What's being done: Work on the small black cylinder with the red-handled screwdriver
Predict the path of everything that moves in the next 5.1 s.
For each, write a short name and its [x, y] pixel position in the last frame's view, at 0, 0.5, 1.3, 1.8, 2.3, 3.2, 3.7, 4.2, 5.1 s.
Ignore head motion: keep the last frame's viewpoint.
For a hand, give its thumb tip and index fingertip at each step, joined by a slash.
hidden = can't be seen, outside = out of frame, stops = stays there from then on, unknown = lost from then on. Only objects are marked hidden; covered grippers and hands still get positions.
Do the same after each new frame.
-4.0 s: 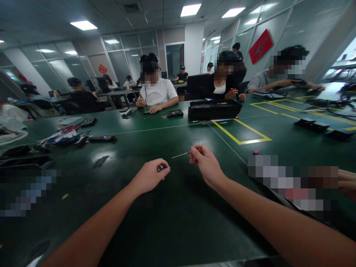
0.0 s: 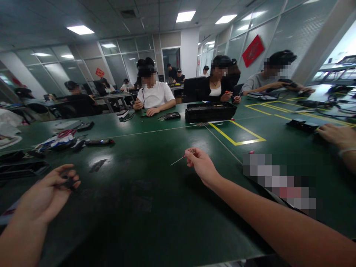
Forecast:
small black cylinder with silver rim: [68, 182] [111, 174] [159, 165] stops
red-handled screwdriver: [185, 156] [185, 164] [179, 159] [179, 163] [181, 165] [181, 162] [182, 165] [181, 165] [179, 162]
left hand: [71, 182]/[74, 168] [156, 163]/[160, 154] [162, 170]/[164, 158] [163, 170]/[166, 158] stops
right hand: [185, 151]/[184, 154] [182, 152]/[182, 158] [182, 155]/[179, 154] [180, 156]/[189, 173] [176, 162]/[188, 173] [182, 158]/[178, 157] [183, 155]/[177, 155] [181, 158]/[177, 158] [181, 159]/[181, 157]

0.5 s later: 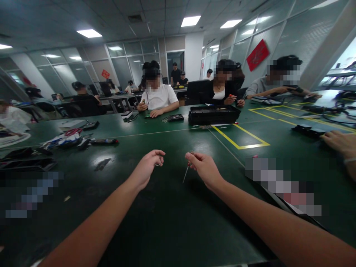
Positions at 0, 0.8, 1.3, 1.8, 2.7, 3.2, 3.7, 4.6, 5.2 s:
small black cylinder with silver rim: [117, 173] [162, 166] [163, 166] stops
left hand: [160, 164]/[164, 155] [165, 171]/[168, 159] [166, 171]/[169, 159] [167, 172]/[171, 162] stops
right hand: [186, 154]/[185, 160] [186, 156]/[183, 156] [184, 158]/[193, 175] [180, 163]/[191, 174] [186, 160]/[181, 159] [186, 157]/[180, 157] [185, 160]/[181, 160] [185, 161]/[184, 159] [190, 152]/[188, 156]

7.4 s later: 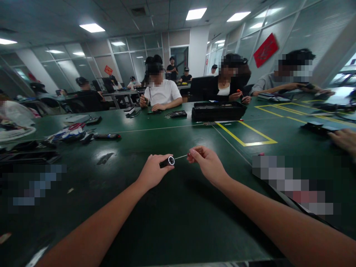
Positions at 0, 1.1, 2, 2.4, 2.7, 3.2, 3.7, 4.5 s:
right hand: [190, 150]/[189, 153] [187, 151]/[191, 165] [194, 146]/[192, 152] stops

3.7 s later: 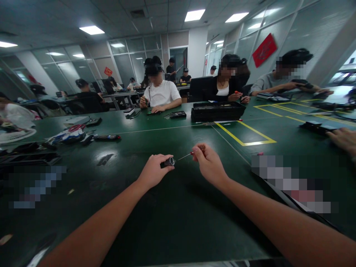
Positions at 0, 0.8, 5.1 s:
small black cylinder with silver rim: [167, 162] [169, 159] [45, 185]
red-handled screwdriver: [192, 153] [192, 152] [185, 157]
left hand: [173, 166]/[174, 156] [175, 162]/[173, 160] [53, 175]/[56, 168]
right hand: [194, 147]/[193, 152] [196, 146]/[193, 150] [186, 155]/[183, 154]

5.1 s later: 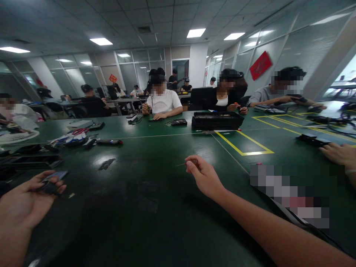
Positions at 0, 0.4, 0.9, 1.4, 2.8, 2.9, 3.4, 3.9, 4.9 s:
small black cylinder with silver rim: [50, 188] [140, 158] [168, 159] [169, 163] [169, 169] [170, 169] [169, 165] [171, 169] [170, 169]
red-handled screwdriver: [186, 164] [190, 164] [195, 154] [190, 158] [189, 164] [189, 164] [196, 158] [193, 160] [192, 165]
left hand: [59, 178]/[62, 171] [146, 164]/[144, 151] [174, 166]/[174, 154] [175, 170]/[176, 158] [173, 174]/[177, 163] [173, 174]/[177, 163] [172, 170]/[175, 158] [174, 173]/[178, 161] [174, 173]/[176, 164]
right hand: [188, 162]/[184, 161] [191, 157]/[189, 160] [198, 152]/[195, 152] [195, 156]/[192, 155] [191, 161]/[187, 156] [191, 161]/[187, 159] [199, 151]/[196, 157] [196, 154]/[193, 159] [194, 156]/[189, 163]

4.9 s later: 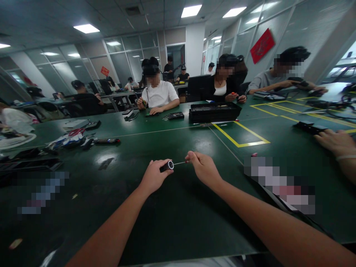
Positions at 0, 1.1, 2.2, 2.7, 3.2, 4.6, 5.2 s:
red-handled screwdriver: [187, 162] [191, 155] [189, 160] [189, 160] [186, 160] [187, 162] [187, 164]
right hand: [189, 153]/[185, 160] [193, 149]/[191, 154] [188, 150]/[196, 168] [188, 150]/[196, 168] [184, 159]/[185, 164] [187, 153]/[187, 163] [187, 155]/[184, 162]

